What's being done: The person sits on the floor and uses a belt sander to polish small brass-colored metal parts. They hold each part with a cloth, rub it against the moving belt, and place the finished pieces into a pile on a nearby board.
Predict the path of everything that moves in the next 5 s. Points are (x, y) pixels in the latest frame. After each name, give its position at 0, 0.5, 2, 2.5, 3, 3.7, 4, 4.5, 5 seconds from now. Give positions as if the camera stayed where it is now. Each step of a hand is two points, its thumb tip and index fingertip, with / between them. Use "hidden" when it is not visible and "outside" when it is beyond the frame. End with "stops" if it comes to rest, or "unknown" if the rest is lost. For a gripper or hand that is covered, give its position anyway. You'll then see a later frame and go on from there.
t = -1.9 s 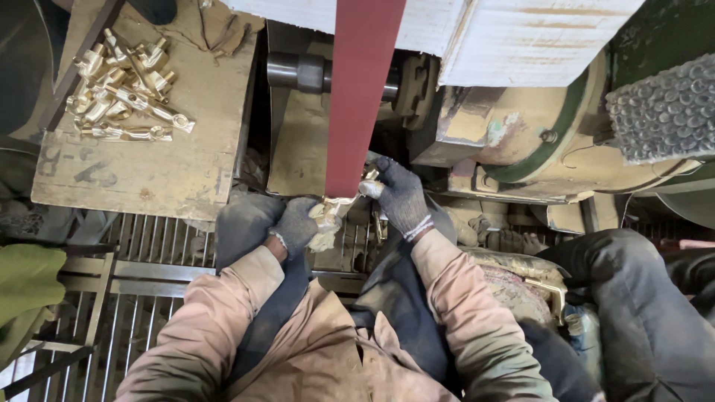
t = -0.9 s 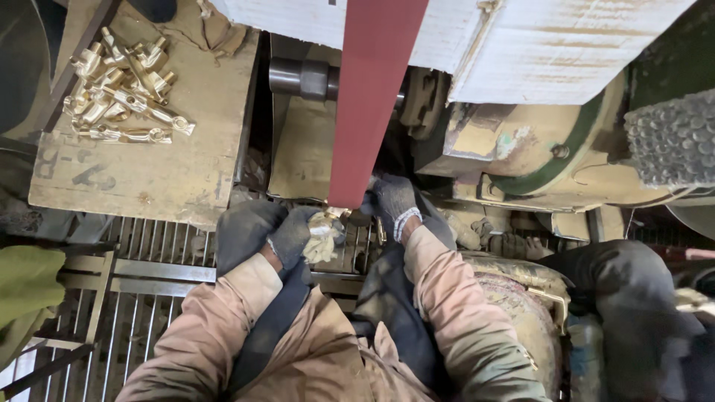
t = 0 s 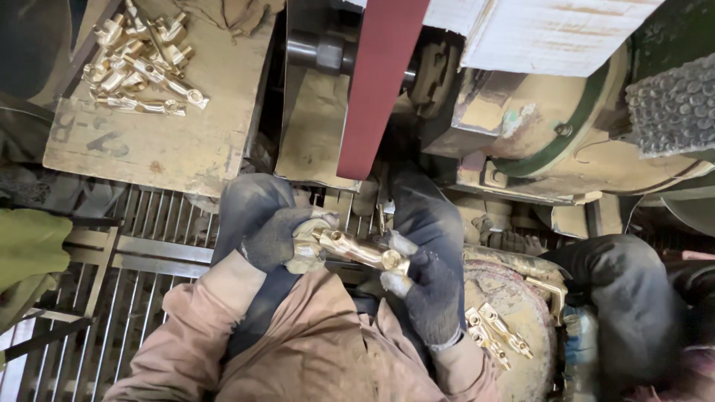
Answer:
brass torch-head fitting: (357, 250) (343, 239) (337, 183) (334, 177) (329, 177) (337, 208) (333, 180) stops
crumpled beige cloth: (307, 246) (309, 242) (311, 197) (311, 194) (309, 196) (302, 226) (305, 200) (309, 201) (315, 201)
left hand: (323, 255)/(335, 223) (310, 249)/(327, 216) (321, 175)/(331, 160) (320, 173)/(330, 164) (318, 171)/(326, 169) (312, 214)/(317, 189) (316, 176)/(323, 163) (319, 176)/(325, 164) (320, 175)/(329, 169)
right hand: (387, 277)/(392, 249) (383, 267)/(379, 230) (369, 188)/(363, 178) (368, 183)/(363, 178) (365, 186)/(362, 196) (377, 227)/(381, 201) (372, 186)/(363, 180) (373, 183)/(365, 177) (371, 176)/(361, 181)

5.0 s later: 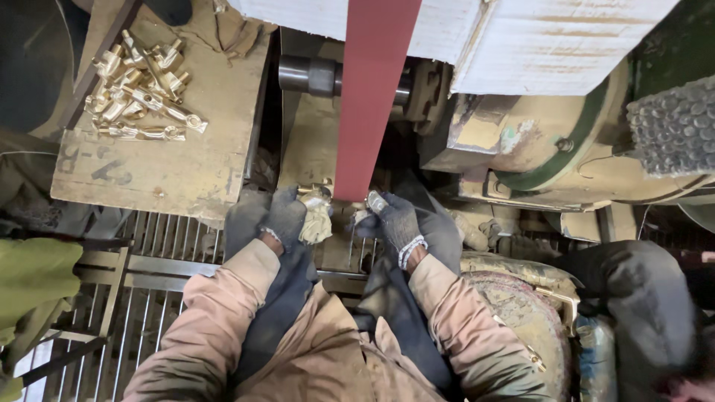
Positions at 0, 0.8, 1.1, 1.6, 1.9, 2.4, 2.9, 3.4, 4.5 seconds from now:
brass torch-head fitting: (330, 195) (372, 270) (397, 271) (373, 301) (350, 293) (352, 235) (354, 205) stops
crumpled beige cloth: (315, 221) (329, 305) (297, 287) (301, 275) (310, 289) (311, 248) (319, 218) (325, 218) (325, 218)
left hand: (319, 195)/(328, 188) (348, 298)/(356, 260) (318, 297)/(311, 260) (318, 297)/(321, 261) (327, 306)/(333, 267) (324, 260)/(327, 228) (328, 210)/(333, 197) (335, 197)/(339, 195) (335, 195)/(343, 192)
right hand: (370, 192)/(361, 197) (379, 283)/(386, 251) (420, 266)/(391, 263) (385, 305)/(376, 304) (397, 311)/(374, 272) (377, 249)/(376, 216) (371, 211)/(376, 190) (377, 199)/(374, 189) (378, 189)/(375, 193)

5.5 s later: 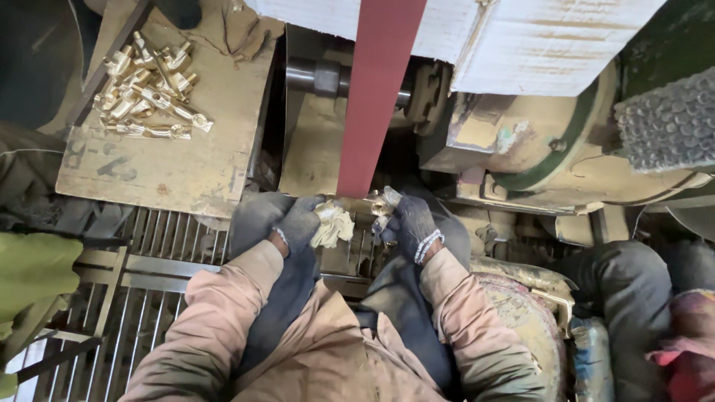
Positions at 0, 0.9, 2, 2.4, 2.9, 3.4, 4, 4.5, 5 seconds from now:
brass torch-head fitting: (357, 203) (370, 210) (359, 201) (352, 210) (368, 256) (479, 317) (479, 369) (490, 365) hidden
crumpled beige cloth: (332, 226) (335, 224) (325, 220) (319, 223) (316, 242) (224, 235) (227, 231) (220, 230) (215, 219)
left hand: (342, 204)/(348, 203) (349, 211)/(354, 203) (333, 197)/(341, 203) (326, 203)/(334, 202) (319, 245)/(330, 217) (233, 231)/(211, 204) (244, 246)/(228, 216) (241, 240)/(232, 207) (232, 228)/(218, 202)
right hand: (388, 189)/(378, 202) (394, 217)/(393, 200) (378, 192)/(371, 191) (375, 212)/(368, 208) (385, 297)/(380, 262) (482, 338)/(487, 316) (516, 395)/(508, 376) (507, 339)/(510, 326) (383, 257)/(387, 247)

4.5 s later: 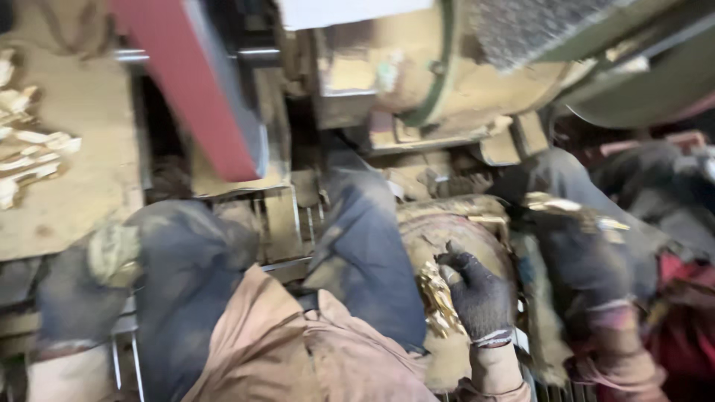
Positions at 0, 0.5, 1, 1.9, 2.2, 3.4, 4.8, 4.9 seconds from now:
brass torch-head fitting: (25, 179) (25, 179) (26, 178) (39, 174) (39, 199) (318, 243) (279, 181) (278, 181)
crumpled beige cloth: (114, 255) (108, 244) outside (21, 191) (20, 218) (236, 260) (246, 203) (248, 204)
left hand: (145, 258)/(121, 226) (133, 248)/(106, 225) (3, 181)/outside (31, 200)/(0, 180) (51, 216)/(14, 213) (260, 281)/(243, 231) (263, 197)/(263, 179) (265, 199)/(264, 182)
right hand: (445, 270)/(446, 258) (306, 230)/(308, 218) (311, 224)/(315, 212) (310, 225)/(312, 214) (312, 224)/(313, 214) (344, 225)/(333, 208) (284, 179)/(290, 158) (281, 174)/(287, 144)

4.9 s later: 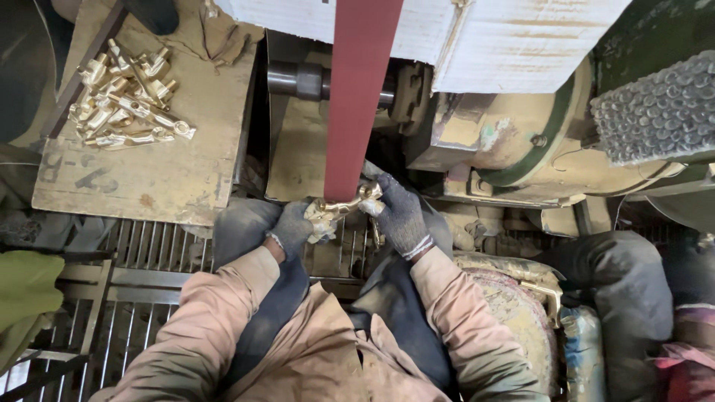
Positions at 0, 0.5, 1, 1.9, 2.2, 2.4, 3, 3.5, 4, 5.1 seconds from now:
brass torch-head fitting: (347, 204) (346, 201) (341, 206) (354, 254) (347, 269) (336, 263) (323, 200) (324, 198) (326, 203) (320, 198)
crumpled beige cloth: (323, 221) (327, 227) (328, 229) (306, 252) (307, 257) (294, 253) (290, 203) (299, 203) stops
left hand: (340, 220)/(341, 204) (343, 226)/(350, 211) (343, 225)/(351, 211) (315, 269)/(327, 240) (310, 279)/(322, 237) (304, 268)/(314, 238) (306, 195)/(311, 170) (309, 186)/(315, 182) (307, 199)/(313, 176) (308, 175)/(327, 180)
right hand: (362, 202)/(373, 176) (354, 179)/(355, 159) (356, 167)/(352, 165) (379, 266)/(383, 230) (380, 292)/(372, 250) (376, 286)/(372, 250) (357, 209)/(352, 198) (355, 189)/(347, 194) (358, 205)/(352, 194) (348, 210)/(345, 206)

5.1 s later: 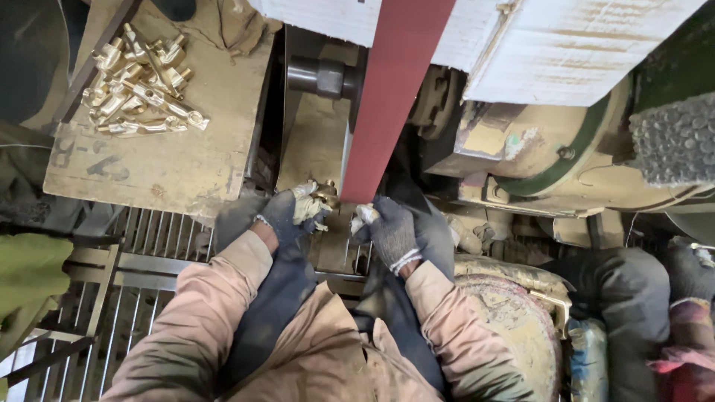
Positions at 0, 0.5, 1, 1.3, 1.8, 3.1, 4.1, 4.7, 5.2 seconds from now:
brass torch-head fitting: (333, 197) (345, 241) (393, 289) (366, 321) (365, 275) (358, 202) stops
crumpled beige cloth: (309, 205) (304, 247) (338, 292) (333, 288) (314, 270) (326, 215) stops
left hand: (322, 172)/(341, 179) (312, 244)/(321, 220) (341, 313)/(352, 278) (336, 274)/(353, 270) (326, 291)/(332, 254) (336, 201)/(339, 194) (335, 198)/(340, 190) (334, 203)/(340, 193) (335, 202)/(337, 196)
right hand: (360, 210)/(357, 205) (379, 255)/(381, 225) (402, 272)/(382, 263) (363, 297)/(350, 310) (389, 296)/(389, 258) (376, 201)/(374, 192) (377, 191)/(375, 200) (383, 191)/(375, 193) (387, 193)/(380, 199)

